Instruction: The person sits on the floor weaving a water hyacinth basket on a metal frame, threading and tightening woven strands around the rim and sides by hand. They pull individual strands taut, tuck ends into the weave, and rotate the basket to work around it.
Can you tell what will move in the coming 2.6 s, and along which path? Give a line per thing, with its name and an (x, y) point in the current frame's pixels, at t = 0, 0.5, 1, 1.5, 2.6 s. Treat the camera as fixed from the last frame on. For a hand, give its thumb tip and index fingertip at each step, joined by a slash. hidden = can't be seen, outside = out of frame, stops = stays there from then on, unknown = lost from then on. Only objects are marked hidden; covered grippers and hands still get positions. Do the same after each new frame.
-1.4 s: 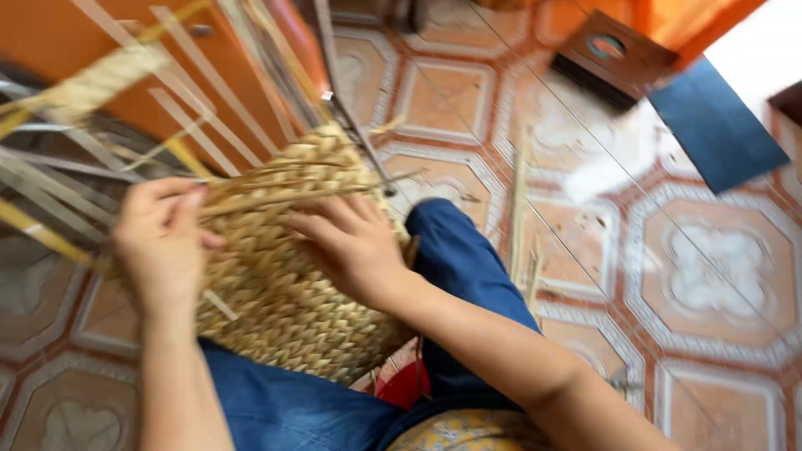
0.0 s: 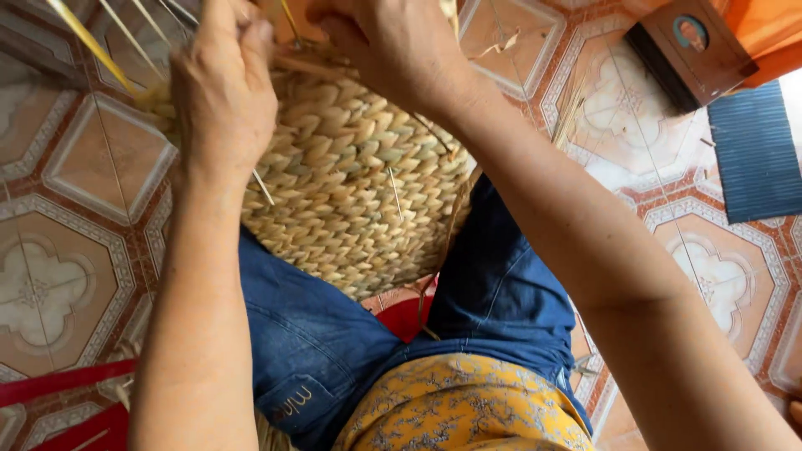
woven water hyacinth basket on metal frame: (338, 144) (339, 161) (338, 156) stops
water hyacinth strand: (313, 66) outside outside outside (337, 34)
left hand: (262, 18)/(256, 28) (292, 70)/(287, 64) (303, 59)/(293, 67) (296, 52)/(291, 42) (320, 62)/(321, 70)
right hand: (320, 22)/(325, 14) (330, 37)/(317, 19) (316, 35)/(310, 6) (315, 20)/(305, 4) (369, 66)/(366, 55)

